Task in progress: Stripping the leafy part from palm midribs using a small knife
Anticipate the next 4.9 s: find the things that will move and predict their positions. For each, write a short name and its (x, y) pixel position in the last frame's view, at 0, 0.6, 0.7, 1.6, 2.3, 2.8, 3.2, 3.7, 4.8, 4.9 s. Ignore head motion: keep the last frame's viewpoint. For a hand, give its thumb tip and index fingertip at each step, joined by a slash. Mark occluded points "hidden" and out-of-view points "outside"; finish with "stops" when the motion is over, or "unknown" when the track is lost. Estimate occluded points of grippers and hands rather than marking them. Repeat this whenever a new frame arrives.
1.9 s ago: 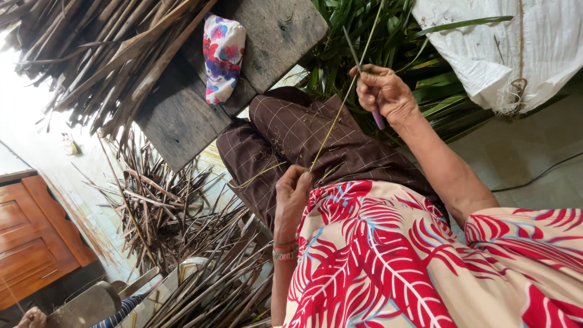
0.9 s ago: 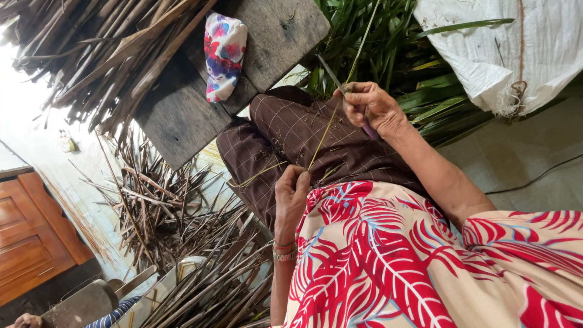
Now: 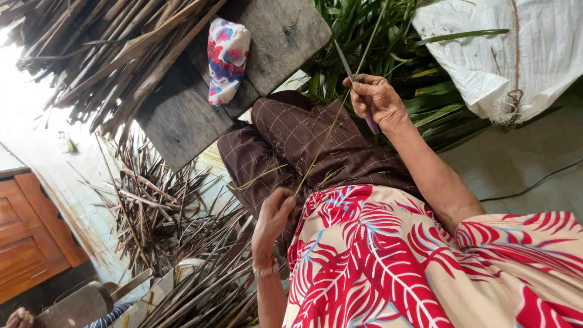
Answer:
small knife with purple handle: (356, 87) (340, 110) (341, 108) (367, 56) (417, 61) (388, 64) (359, 99) (354, 93) (360, 107) (366, 100)
thin yellow-green palm midrib: (337, 114) (334, 113) (333, 113) (313, 139) (248, 128) (208, 131) (207, 143) (270, 134) (326, 134) (324, 135)
left hand: (293, 197)/(297, 202) (321, 150)/(326, 154) (319, 159)/(323, 163) (275, 217)/(276, 218) (262, 181)/(260, 177) (227, 146)/(227, 144) (203, 144)/(200, 145) (254, 141)/(252, 141) (335, 124)/(340, 126) (331, 127)/(334, 128)
right hand: (353, 84)/(347, 81) (338, 109)/(337, 104) (339, 107)/(339, 102) (362, 48)/(358, 50) (394, 59)/(409, 65) (386, 66)/(388, 58) (356, 98)/(352, 91) (353, 86)/(343, 79) (358, 105)/(353, 89) (364, 98)/(358, 84)

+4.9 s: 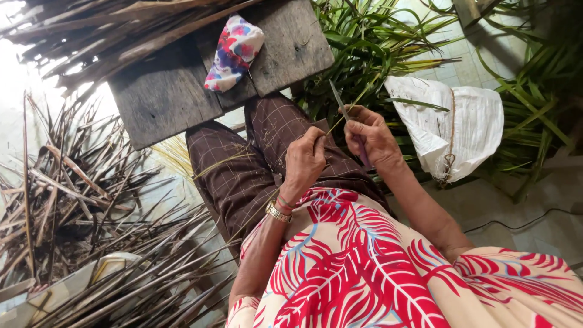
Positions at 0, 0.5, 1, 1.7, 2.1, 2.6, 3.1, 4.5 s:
small knife with purple handle: (350, 125) (383, 96) (335, 137) (388, 97) (326, 143) (362, 108) (330, 144) (370, 116)
thin yellow-green palm midrib: (314, 144) (306, 158) (309, 152) (298, 162) (305, 155) (304, 166) (294, 165) (285, 172)
left hand: (324, 138)/(325, 140) (319, 150)/(320, 152) (322, 145)/(322, 144) (311, 154)/(311, 154) (316, 147)/(318, 147) (313, 158)/(319, 161) (306, 155)/(308, 154) (297, 163)/(299, 167)
right hand: (349, 123)/(345, 110) (383, 81)/(379, 79) (337, 139)/(334, 129) (386, 88)/(386, 88) (326, 144)/(322, 135) (362, 103)/(355, 99) (331, 146)/(327, 138) (370, 100)/(364, 98)

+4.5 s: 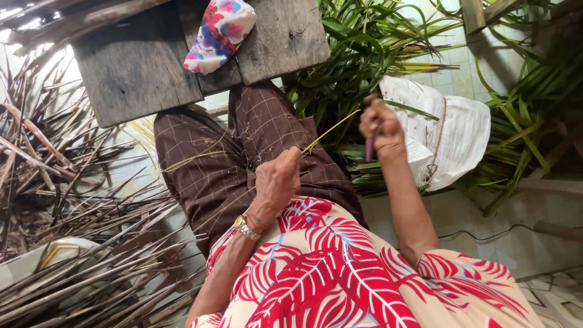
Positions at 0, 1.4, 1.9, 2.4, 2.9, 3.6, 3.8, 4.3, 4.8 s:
small knife with purple handle: (373, 118) (331, 141) (379, 109) (329, 140) (383, 107) (339, 137) (375, 117) (373, 128) (370, 116)
thin yellow-green palm midrib: (282, 166) (290, 161) (289, 163) (298, 161) (281, 174) (292, 170) (282, 175) (243, 108) (286, 126)
left hand: (296, 158)/(297, 163) (307, 150)/(305, 154) (304, 155)/(300, 158) (309, 152)/(311, 155) (293, 165)/(298, 169) (310, 161)/(307, 164) (295, 167)/(293, 170) (242, 109)/(241, 103) (298, 104)/(293, 86)
right hand: (376, 101)/(370, 98) (331, 140)/(328, 136) (383, 97)/(377, 94) (329, 144)/(324, 137) (383, 98)/(378, 95) (340, 136)/(335, 132) (376, 109)/(370, 107) (370, 120)/(366, 118) (369, 114)/(365, 105)

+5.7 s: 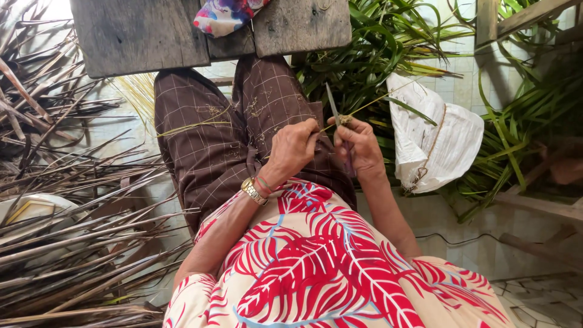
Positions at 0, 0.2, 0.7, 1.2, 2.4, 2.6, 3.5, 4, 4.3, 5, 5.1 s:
small knife with purple handle: (340, 128) (359, 117) (341, 125) (362, 116) (380, 111) (342, 127) (359, 126) (363, 119) (353, 127) (380, 114) (375, 117)
left hand: (317, 134)/(315, 135) (306, 140)/(303, 140) (308, 138)/(306, 137) (306, 140)/(306, 143) (302, 139)/(300, 138) (311, 136)/(308, 134) (314, 131)/(311, 132) (305, 133)/(306, 134) (311, 133)/(311, 134) (304, 136)/(305, 139) (305, 135)/(304, 138)
right hand: (339, 127)/(334, 121) (360, 111)/(352, 108) (339, 128)/(334, 118) (362, 111)/(355, 106) (382, 106)/(372, 100) (342, 128)/(336, 118) (356, 119)/(347, 108) (366, 111)/(354, 108) (354, 122)/(345, 114) (385, 107)/(373, 101) (379, 109)/(367, 101)

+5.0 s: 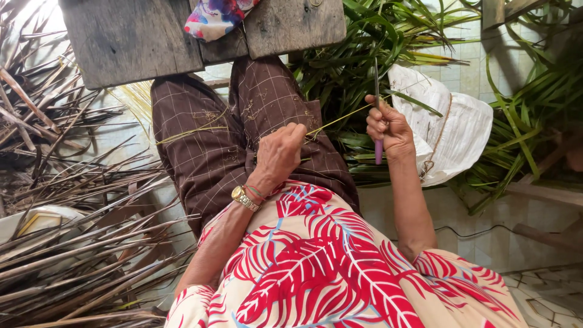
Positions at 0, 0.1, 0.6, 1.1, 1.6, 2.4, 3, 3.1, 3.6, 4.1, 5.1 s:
small knife with purple handle: (377, 109) (372, 113) (351, 122) (334, 133) (402, 101) (341, 127) (384, 110) (392, 109) (444, 129) (433, 160) (391, 171)
thin yellow-green palm midrib: (312, 132) (311, 132) (315, 133) (312, 135) (312, 127) (313, 130) (298, 126) (298, 122) (207, 129) (128, 135) (149, 128)
left hand: (299, 136)/(300, 139) (300, 135)/(299, 139) (302, 139)/(306, 141) (301, 140)/(302, 142) (290, 135)/(289, 138) (296, 135)/(299, 140) (240, 143)/(241, 149) (227, 142)/(227, 146) (107, 164)/(106, 164) (99, 116)/(94, 116) (154, 113)/(169, 115)
right hand: (382, 102)/(369, 96) (375, 104)/(363, 97) (354, 117)/(342, 115) (335, 129)/(325, 122) (404, 92)/(394, 88) (342, 121)/(331, 116) (388, 101)/(376, 94) (397, 98)/(386, 91) (462, 123)/(448, 87) (432, 140)/(428, 132) (387, 163)/(378, 157)

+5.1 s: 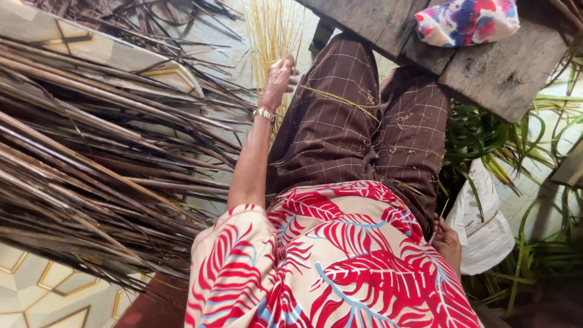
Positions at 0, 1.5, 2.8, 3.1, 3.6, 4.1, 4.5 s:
small knife with purple handle: (435, 231) (404, 208) (419, 177) (412, 178) (436, 170) (465, 179) (479, 196)
green palm leaflet: hidden hidden hidden hidden (449, 183) (476, 186) (479, 173)
right hand: (437, 223)/(431, 214) (405, 202)/(403, 202) (418, 178)/(424, 171) (412, 179)/(411, 174) (429, 172)/(431, 172) (457, 184)/(463, 183) (468, 206)/(472, 199)

